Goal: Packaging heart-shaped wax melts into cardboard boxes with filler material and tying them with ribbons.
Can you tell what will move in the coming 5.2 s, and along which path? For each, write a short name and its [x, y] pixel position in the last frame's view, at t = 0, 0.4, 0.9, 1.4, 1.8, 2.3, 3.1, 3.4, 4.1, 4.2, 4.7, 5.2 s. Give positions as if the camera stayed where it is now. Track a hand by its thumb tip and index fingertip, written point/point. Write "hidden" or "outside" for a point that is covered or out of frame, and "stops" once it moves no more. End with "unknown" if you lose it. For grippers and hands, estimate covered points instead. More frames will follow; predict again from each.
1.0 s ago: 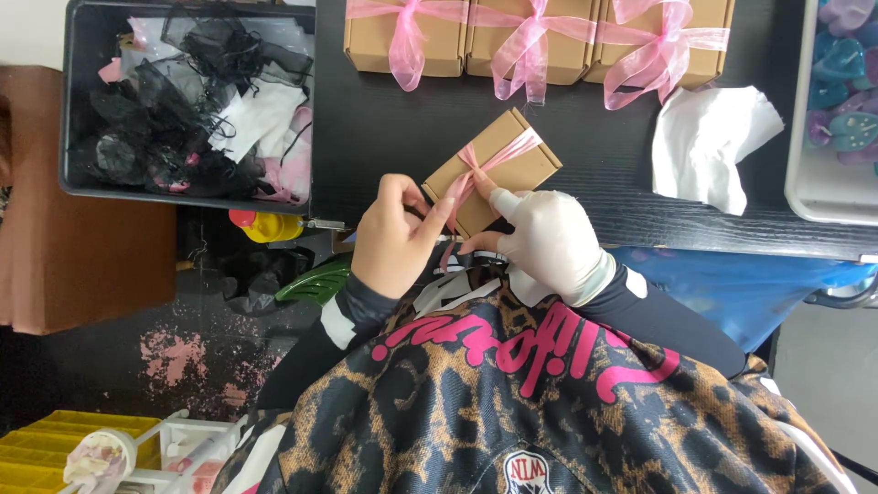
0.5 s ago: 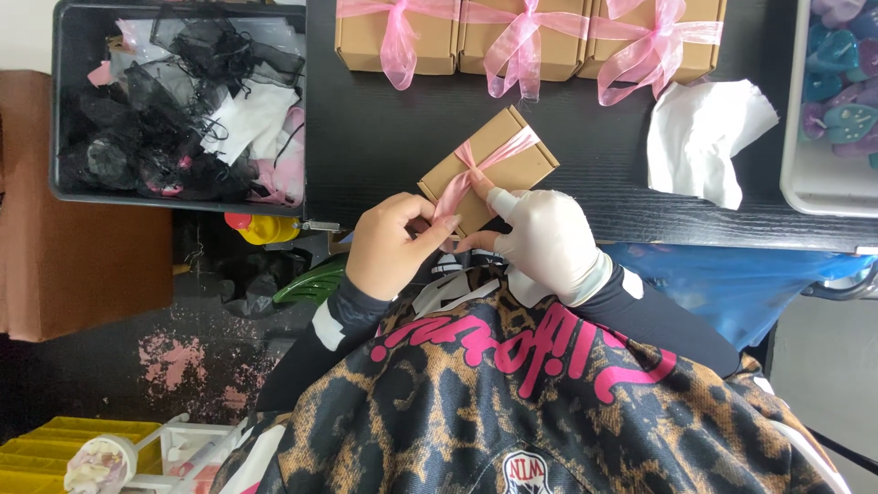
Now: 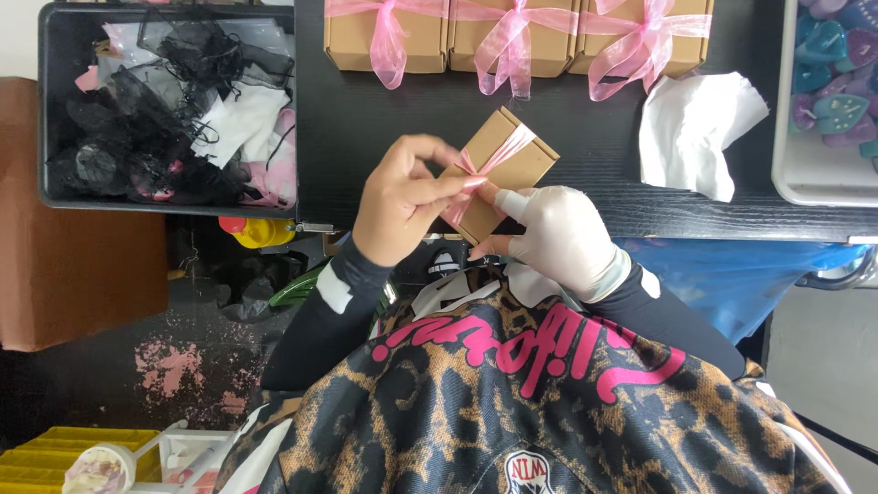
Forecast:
small brown cardboard box: [494, 174] [500, 174] [503, 176] [505, 192] [502, 184] [508, 195] [514, 188] [517, 195] [527, 198] [537, 201] [544, 184] outside
pink ribbon: [479, 174] [486, 170] [488, 182] [513, 198] [495, 187] [503, 198] [505, 197] [510, 202] [518, 209] [529, 212] [552, 200] outside
left hand: [457, 193]/[476, 176] [485, 180]/[486, 162] [483, 183]/[480, 168] [494, 202]/[498, 187] [492, 194]/[480, 124] [494, 193]/[504, 182] [504, 193]/[485, 159] [491, 203]/[486, 160] [445, 195]/[416, 177] [460, 209]/[445, 194] [503, 245]/[514, 232] [482, 211]/[488, 204]
right hand: [476, 261]/[483, 185] [481, 262]/[484, 187] [499, 254]/[508, 186] [576, 177]/[566, 131] [486, 213]/[508, 142] [522, 205]/[562, 180] [506, 216]/[514, 191] [529, 193]/[560, 203] [560, 204]/[583, 217] [570, 197]/[589, 209] [536, 242]/[565, 127] [653, 5]/outside

